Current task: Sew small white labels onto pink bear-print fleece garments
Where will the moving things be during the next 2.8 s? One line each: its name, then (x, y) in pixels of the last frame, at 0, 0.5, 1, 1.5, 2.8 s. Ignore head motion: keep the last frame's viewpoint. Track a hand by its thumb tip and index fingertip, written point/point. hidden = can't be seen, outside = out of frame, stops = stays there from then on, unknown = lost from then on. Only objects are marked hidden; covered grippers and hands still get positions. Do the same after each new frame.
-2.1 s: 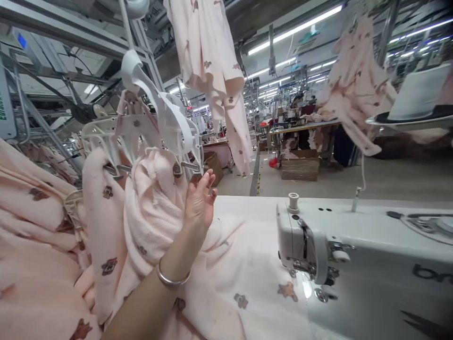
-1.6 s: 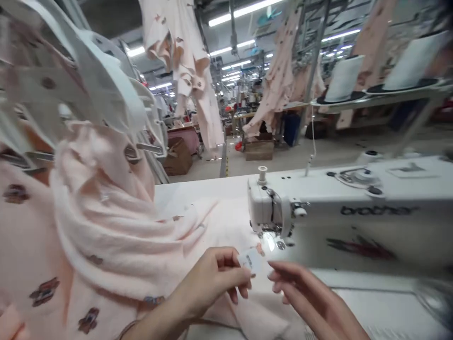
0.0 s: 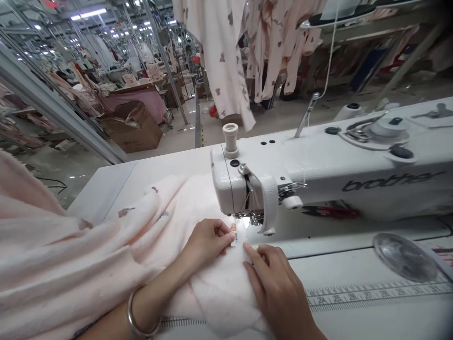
pink bear-print fleece garment: (120, 260) (122, 258) (115, 255) (117, 254) (107, 259)
small white label: (237, 239) (237, 240) (239, 239) (239, 240) (235, 226)
left hand: (236, 235)/(230, 239) (233, 236)/(229, 240) (229, 271)/(242, 247) (228, 270)/(242, 247) (225, 252)/(236, 233)
right hand: (253, 261)/(245, 243) (252, 261)/(245, 244) (252, 260)/(245, 245) (252, 259)/(245, 245) (257, 246)/(239, 230)

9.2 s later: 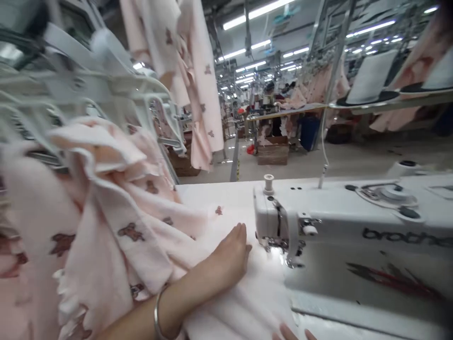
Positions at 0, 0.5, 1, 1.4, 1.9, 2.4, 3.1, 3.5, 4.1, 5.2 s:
pink bear-print fleece garment: (145, 241) (135, 243) (135, 243) (135, 243) (135, 243) (135, 243) (166, 250) (170, 250) stops
small white label: hidden hidden (260, 320) (246, 313) (249, 313) (260, 272) (272, 273) stops
left hand: (248, 243)/(247, 224) (188, 146)/(184, 143) (247, 309)/(237, 333) (244, 305)/(237, 307) (250, 305)/(240, 307) (257, 271)/(253, 277) (270, 264)/(265, 269) (270, 270)/(265, 274) stops

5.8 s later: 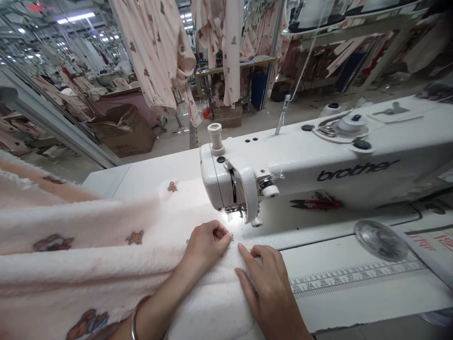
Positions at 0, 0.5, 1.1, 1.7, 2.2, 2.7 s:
pink bear-print fleece garment: (110, 260) (102, 261) (103, 260) (107, 256) (104, 246) (106, 246)
small white label: (234, 240) (235, 240) (236, 241) (236, 241) (231, 220) (229, 220)
left hand: (230, 235)/(229, 239) (226, 274)/(235, 248) (228, 278)/(238, 248) (228, 277)/(238, 247) (223, 261)/(230, 234) (221, 259)/(229, 231)
right hand: (244, 266)/(240, 246) (243, 266)/(240, 247) (244, 267)/(240, 248) (252, 253)/(243, 240) (247, 233)/(236, 219) (248, 246)/(232, 225)

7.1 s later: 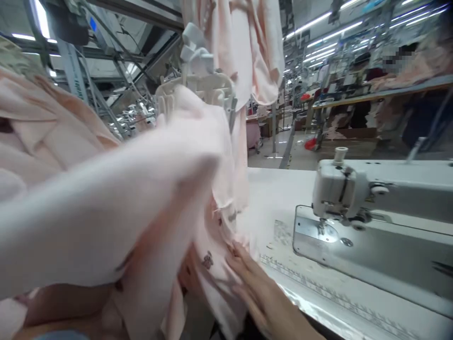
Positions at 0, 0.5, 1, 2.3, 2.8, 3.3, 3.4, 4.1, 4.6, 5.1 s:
pink bear-print fleece garment: (166, 198) (291, 214) (238, 190) hidden (227, 182) (227, 182) (227, 182) (227, 182) (240, 190) (243, 200)
small white label: hidden hidden hidden hidden hidden (319, 227) (322, 242) (313, 242) (325, 232) (326, 241)
right hand: (242, 290)/(231, 256) outside/(416, 336) (398, 294)/(378, 277) unknown

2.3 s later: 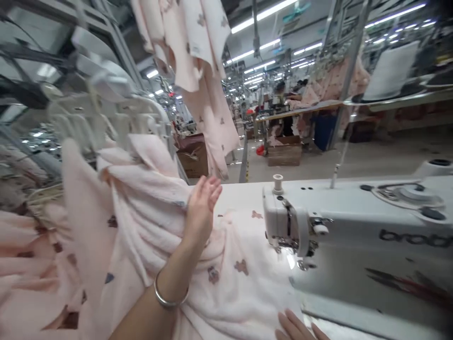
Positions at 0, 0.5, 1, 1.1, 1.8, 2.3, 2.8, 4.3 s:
pink bear-print fleece garment: hidden (158, 238) (158, 238) (158, 238) (158, 238) (181, 240) (191, 248) (190, 247)
small white label: hidden hidden (272, 296) (279, 318) (271, 316) (282, 272) (284, 278) (283, 277)
left hand: (210, 186)/(210, 177) (160, 173)/(164, 170) (280, 323)/(268, 313) outside/(273, 337) (274, 307)/(262, 305) (279, 268)/(271, 274) (281, 269)/(277, 276) (273, 276)/(273, 266)

